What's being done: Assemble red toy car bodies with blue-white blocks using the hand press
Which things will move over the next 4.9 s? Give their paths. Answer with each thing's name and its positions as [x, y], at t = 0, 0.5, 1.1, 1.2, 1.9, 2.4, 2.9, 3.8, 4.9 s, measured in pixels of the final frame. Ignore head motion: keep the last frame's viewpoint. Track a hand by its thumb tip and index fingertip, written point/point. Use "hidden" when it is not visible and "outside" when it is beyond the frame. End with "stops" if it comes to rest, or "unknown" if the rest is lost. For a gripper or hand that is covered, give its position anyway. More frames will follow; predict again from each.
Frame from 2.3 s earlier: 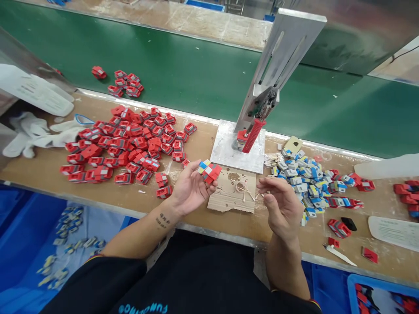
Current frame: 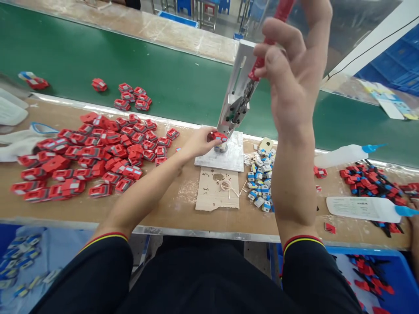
red toy car body with blue-white block: hidden [185, 152] [185, 152] [185, 152] [185, 152] [185, 152] [182, 154] [225, 136] [223, 139]
red toy car body with blue-white block: [217, 137] [225, 173] [238, 184] [238, 185] [224, 193] [224, 191] [264, 129] [269, 118] [269, 118]
red-handled press lever: hidden [261, 67] [261, 67] [261, 67] [261, 67] [261, 67] [261, 67] hidden [230, 136]
left hand: [222, 142]/[222, 138] [225, 184]/[221, 161] [245, 192]/[249, 177] [246, 193]/[250, 179] [224, 214]/[226, 177] [227, 212]/[229, 177] [183, 154]/[181, 145] [225, 145]/[222, 132] [225, 147]/[226, 139]

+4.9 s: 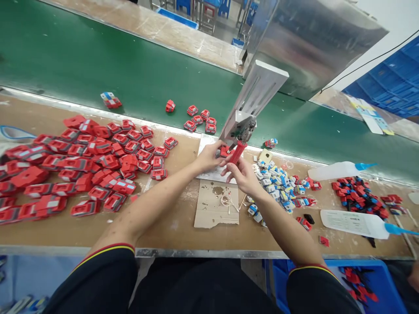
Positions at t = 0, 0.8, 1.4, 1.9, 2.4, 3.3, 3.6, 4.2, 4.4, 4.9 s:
bunch of red toy car bodies: [201, 120] [208, 120] [178, 126] [178, 132] [182, 150] [175, 171] [185, 179] [171, 166] stops
left hand: [227, 159]/[228, 151] [208, 132]/[208, 118] [174, 124]/[175, 124] [179, 127]/[175, 131] [191, 147]/[196, 139] [183, 158]/[182, 159] [193, 172]/[198, 161] [219, 164]/[220, 149] [223, 157]/[226, 147] [228, 159]/[231, 148]

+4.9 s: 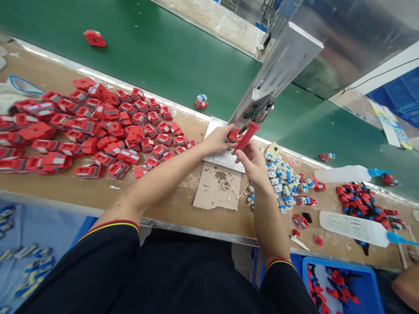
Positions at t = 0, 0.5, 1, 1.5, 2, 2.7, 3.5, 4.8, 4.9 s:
red toy car body with blue-white block: [234, 136] [238, 137] [237, 137] [221, 133] [235, 164] [252, 176] [265, 131] [287, 140] [287, 140]
red toy car body: hidden hidden hidden hidden hidden hidden [181, 153] [212, 159] [213, 159]
red-handled press lever: [246, 139] [246, 139] [284, 134] [333, 40] [333, 31] stops
left hand: [235, 145]/[240, 134] [234, 146]/[242, 132] [233, 146]/[238, 133] [225, 145]/[222, 126] [233, 169]/[245, 154] [246, 182]/[268, 162] [180, 166]/[188, 162] [220, 156]/[219, 148] [217, 155]/[214, 149]
right hand: [235, 149]/[235, 140] [233, 151]/[233, 144] [306, 142]/[260, 137] [339, 70]/[291, 67] [237, 179]/[231, 151] [251, 187]/[243, 161] [266, 132]/[263, 127] [231, 184]/[228, 189] [230, 181]/[226, 186]

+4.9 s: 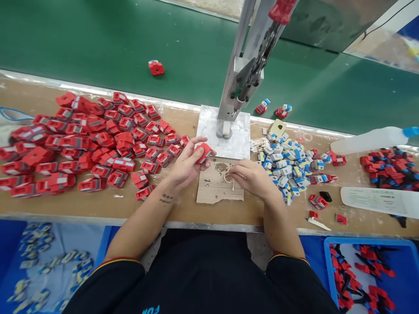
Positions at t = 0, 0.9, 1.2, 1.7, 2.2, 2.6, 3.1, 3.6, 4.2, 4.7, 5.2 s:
red toy car body: [204, 153] [208, 162] [199, 159] [218, 177] [217, 178] [216, 177] [212, 172] [213, 171] [215, 173] [214, 173] [212, 169]
cotton swab: [232, 179] [245, 171] [254, 169] [235, 170] [226, 172] [227, 171] [242, 174] [239, 171] [226, 174] [231, 172] [234, 181]
left hand: [207, 148]/[206, 141] [219, 167]/[208, 158] [197, 143]/[199, 149] [231, 183]/[228, 171] [229, 182]/[229, 175] [228, 181]/[226, 173] [221, 175]/[221, 165] [219, 173]/[221, 163] [224, 176]/[226, 166] [222, 176]/[224, 166] [221, 172]/[221, 163]
right hand: [230, 172]/[227, 177] [254, 170]/[264, 173] [262, 166]/[272, 170] [243, 168]/[255, 172] [233, 170]/[243, 174] [234, 169]/[243, 174] [240, 172]/[250, 177] [241, 169]/[250, 175] [230, 172]/[239, 175] [234, 170]/[243, 175] [234, 180]/[236, 185]

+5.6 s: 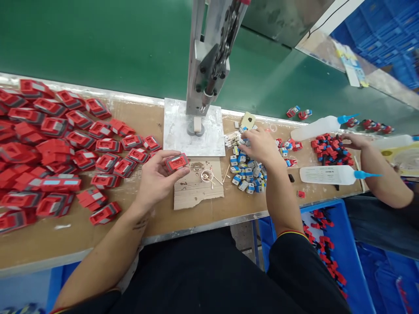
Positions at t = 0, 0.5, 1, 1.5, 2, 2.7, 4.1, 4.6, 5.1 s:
red toy car body: [177, 162] [185, 162] [185, 161] [182, 163] [192, 185] [172, 162] [156, 146] [154, 146] [148, 128]
blue-white block: [245, 140] [232, 153] [198, 165] [192, 172] [196, 198] [177, 174] [162, 154] [160, 154] [159, 138]
left hand: [191, 168]/[181, 155] [192, 171]/[189, 154] [194, 175]/[190, 151] [195, 182]/[183, 156] [196, 206]/[191, 170] [187, 185]/[177, 156] [167, 159]/[159, 141] [165, 158]/[156, 140] [160, 137]/[147, 121]
right hand: [241, 145]/[241, 142] [230, 160]/[235, 144] [195, 167]/[201, 160] [187, 176]/[197, 171] [202, 211]/[194, 174] [226, 155]/[224, 135] [200, 107]/[202, 111] [195, 111]/[202, 111] [195, 108]/[195, 111]

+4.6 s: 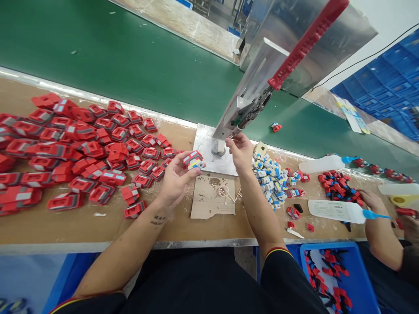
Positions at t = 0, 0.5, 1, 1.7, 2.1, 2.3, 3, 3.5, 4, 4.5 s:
red toy car body: [192, 158] [192, 145] [204, 134] [211, 135] stops
blue-white block: [195, 165] [197, 153] [207, 140] hidden hidden hidden hidden hidden hidden hidden
red-handled press lever: [308, 44] [308, 44] [308, 44] [308, 44] [308, 44] [308, 44] [308, 44] [308, 44] [238, 145] [290, 96]
left hand: [200, 168]/[192, 154] [200, 153]/[191, 139] [213, 145]/[202, 129] [213, 146]/[211, 130] [215, 145]/[213, 129] [215, 145]/[213, 129] [216, 146]/[214, 131] [216, 146]/[212, 132] [215, 145]/[213, 131] [213, 144]/[214, 131]
right hand: [225, 136]/[228, 137] [224, 134]/[223, 136] [221, 135]/[226, 137] [221, 133]/[226, 138] [221, 135]/[225, 136] [223, 135]/[224, 137] [223, 138]/[222, 143] [224, 142]/[222, 145] [226, 144]/[226, 142] [281, 107]/[278, 78]

